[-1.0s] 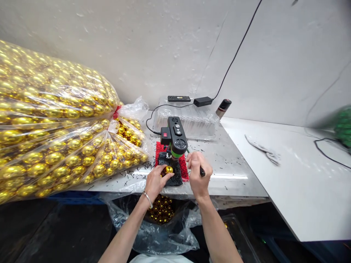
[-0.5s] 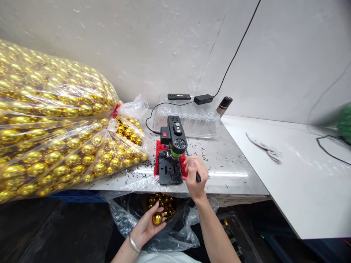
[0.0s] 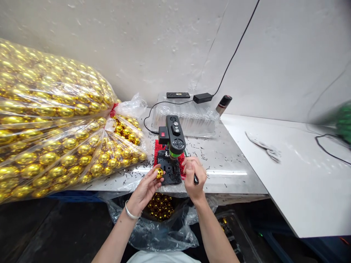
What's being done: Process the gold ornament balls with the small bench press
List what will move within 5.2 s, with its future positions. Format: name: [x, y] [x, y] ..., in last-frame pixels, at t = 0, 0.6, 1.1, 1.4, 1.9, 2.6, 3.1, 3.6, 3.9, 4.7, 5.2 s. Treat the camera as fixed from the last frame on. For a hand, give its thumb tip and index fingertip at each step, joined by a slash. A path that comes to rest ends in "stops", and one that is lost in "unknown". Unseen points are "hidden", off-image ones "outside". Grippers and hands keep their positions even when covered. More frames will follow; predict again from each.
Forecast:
black press lever handle: [195, 178] [195, 180] [191, 183] [189, 185] [198, 178] [195, 179] [194, 181] [193, 180] [194, 181] [197, 177] [191, 183]
gold ornament ball: [159, 173] [168, 166] [170, 167] [170, 166] [170, 166] hidden hidden hidden hidden hidden hidden
gold ornament ball: hidden hidden hidden hidden hidden hidden hidden hidden [138, 152] [168, 167] [171, 166]
left hand: [158, 172]/[160, 166] [171, 168]/[169, 162] [172, 170]/[172, 163] [173, 170]/[172, 164] [173, 170]/[172, 163] [159, 190]/[161, 183] [141, 145]/[141, 140] unknown
right hand: [189, 164]/[185, 174] [189, 166]/[184, 176] [187, 172]/[181, 178] [187, 175]/[180, 178] [191, 164]/[186, 174] [190, 165]/[184, 175] [189, 166]/[184, 177] [188, 167]/[184, 177] [188, 167]/[183, 176] [191, 163]/[186, 173] [187, 172]/[182, 178]

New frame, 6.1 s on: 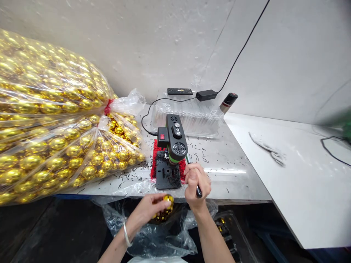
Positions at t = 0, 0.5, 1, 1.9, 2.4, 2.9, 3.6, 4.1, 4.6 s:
black press lever handle: [198, 191] [197, 192] [196, 192] [194, 194] [185, 191] [201, 190] [197, 189] stops
gold ornament ball: hidden [157, 215] [163, 170] [169, 170] [170, 170] [171, 203] hidden hidden hidden
left hand: [171, 198]/[170, 197] [157, 209]/[163, 201] [164, 168]/[163, 162] [172, 172]/[170, 165] [173, 173]/[170, 165] [171, 205]/[172, 191] [137, 141]/[134, 138] [141, 144]/[141, 139] [139, 150]/[146, 145]
right hand: [193, 172]/[187, 185] [191, 174]/[185, 185] [190, 176]/[184, 185] [189, 179]/[183, 186] [184, 183]/[178, 186] [193, 172]/[188, 184] [191, 174]/[186, 185] stops

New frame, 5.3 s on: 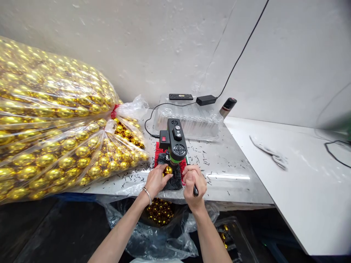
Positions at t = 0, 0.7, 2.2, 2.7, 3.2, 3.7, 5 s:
black press lever handle: [195, 189] [188, 192] [195, 189] [195, 190] [190, 192] [185, 191] [196, 187]
gold ornament ball: hidden hidden [158, 175] [169, 169] [170, 171] [171, 171] hidden
left hand: [171, 174]/[169, 165] [173, 174]/[170, 167] [163, 173]/[163, 168] [171, 172]/[169, 165] [172, 174]/[170, 166] [172, 174]/[171, 166] [146, 146]/[144, 140]
right hand: [189, 174]/[185, 185] [186, 183]/[180, 186] [190, 174]/[185, 185] [190, 176]/[184, 185] [188, 181]/[182, 186] [184, 182]/[178, 186] [190, 172]/[185, 184]

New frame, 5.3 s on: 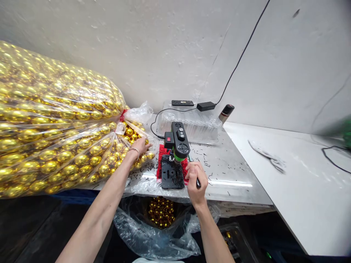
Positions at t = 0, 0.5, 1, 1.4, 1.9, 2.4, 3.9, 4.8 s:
black press lever handle: [197, 182] [198, 182] [198, 183] [198, 184] [198, 184] [199, 184] [193, 188] [202, 180]
gold ornament ball: hidden hidden [155, 155] [163, 176] [159, 172] [164, 170] [174, 171] [170, 176]
gold ornament ball: hidden hidden [148, 165] [154, 186] [154, 181] [156, 181] hidden hidden
left hand: [151, 143]/[146, 141] [146, 150]/[144, 146] [153, 154]/[157, 149] [163, 173]/[162, 173] [159, 166]/[160, 167] [164, 168]/[163, 167] [175, 175]/[173, 167] [174, 182]/[172, 174]
right hand: [193, 170]/[188, 180] [193, 169]/[189, 180] [192, 171]/[188, 180] [193, 171]/[187, 180] [192, 170]/[188, 180] [193, 170]/[189, 180] [189, 178]/[184, 182] [196, 166]/[192, 177]

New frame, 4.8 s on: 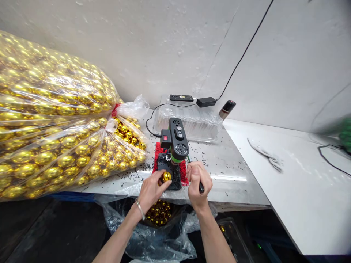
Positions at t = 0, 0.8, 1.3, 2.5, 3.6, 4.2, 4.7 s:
black press lever handle: [201, 186] [197, 189] [196, 190] [189, 193] [197, 189] stops
gold ornament ball: hidden [157, 198] [161, 173] [170, 172] hidden hidden hidden
left hand: [170, 184]/[169, 174] [157, 195]/[161, 190] [163, 173]/[159, 168] [173, 175]/[171, 167] [144, 146]/[143, 146] [149, 151]/[150, 148] [139, 136]/[139, 133]
right hand: [195, 170]/[190, 182] [192, 174]/[186, 185] [190, 175]/[185, 185] [187, 183]/[180, 186] [191, 174]/[187, 185] [191, 174]/[184, 184] [190, 175]/[184, 184]

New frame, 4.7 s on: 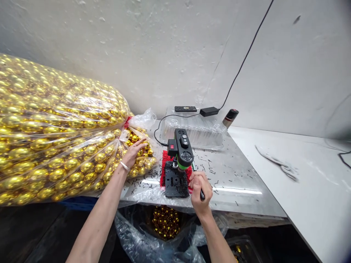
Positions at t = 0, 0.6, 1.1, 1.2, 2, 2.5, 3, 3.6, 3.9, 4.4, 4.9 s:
gold ornament ball: hidden [164, 175] [171, 175] [173, 176] [178, 179] [178, 179] [178, 179] hidden hidden hidden hidden
gold ornament ball: hidden [158, 185] [167, 187] hidden hidden hidden hidden [160, 236] [168, 217] [162, 189] [169, 179]
left hand: [148, 145]/[148, 142] [164, 171]/[165, 172] [175, 175]/[173, 169] [177, 177]/[174, 170] [180, 182]/[178, 176] [180, 182]/[179, 178] [180, 182]/[179, 175] [169, 216]/[168, 223] [172, 221]/[173, 209] [166, 188]/[167, 182] [173, 178]/[171, 175]
right hand: [197, 180]/[191, 189] [197, 180]/[191, 189] [198, 177]/[193, 188] [197, 178]/[193, 188] [196, 181]/[192, 190] [194, 188]/[188, 192] [196, 183]/[191, 191] [198, 179]/[191, 189] [197, 180]/[191, 190] stops

